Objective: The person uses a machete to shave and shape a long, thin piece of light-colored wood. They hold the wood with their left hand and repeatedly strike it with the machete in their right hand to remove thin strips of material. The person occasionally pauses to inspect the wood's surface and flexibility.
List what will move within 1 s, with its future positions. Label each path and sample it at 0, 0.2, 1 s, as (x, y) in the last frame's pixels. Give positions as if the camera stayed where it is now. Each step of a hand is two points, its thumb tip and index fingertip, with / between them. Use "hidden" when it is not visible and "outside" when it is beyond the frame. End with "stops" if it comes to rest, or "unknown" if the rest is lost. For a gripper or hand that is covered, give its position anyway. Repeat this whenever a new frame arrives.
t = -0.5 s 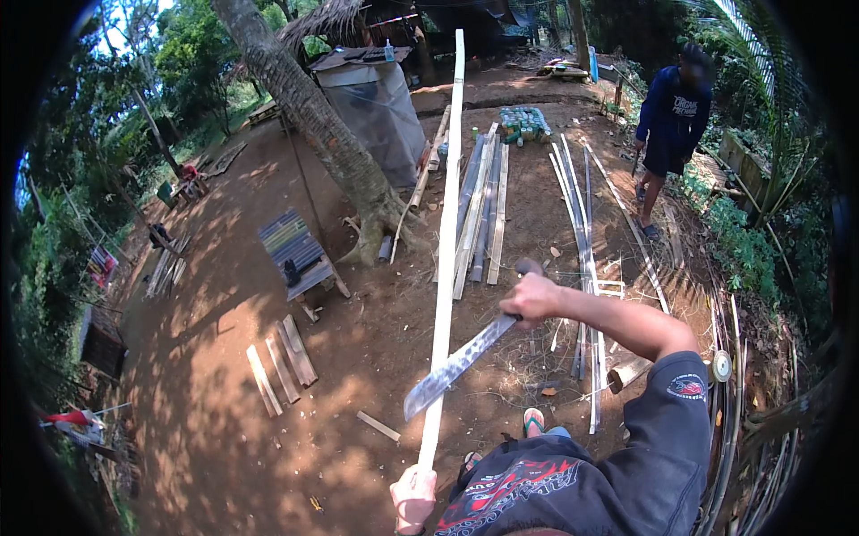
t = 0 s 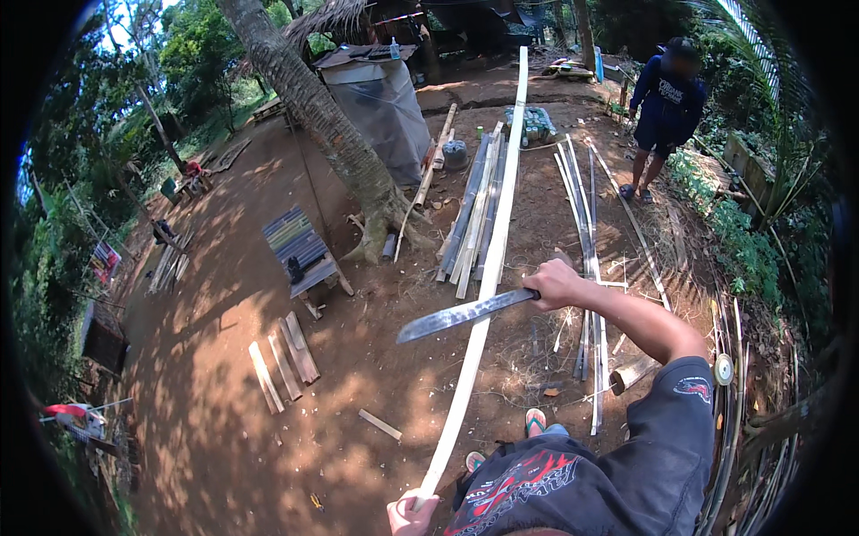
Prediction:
steel machete: (476, 308) (584, 152) (435, 420)
long pale wood strip: (493, 265) (492, 278) (444, 266)
left hand: (432, 497)/(428, 500) (421, 518)/(418, 522) (459, 436)/(449, 428)
right hand: (538, 283)/(543, 278) (602, 186)/(609, 189) (499, 406)/(504, 395)

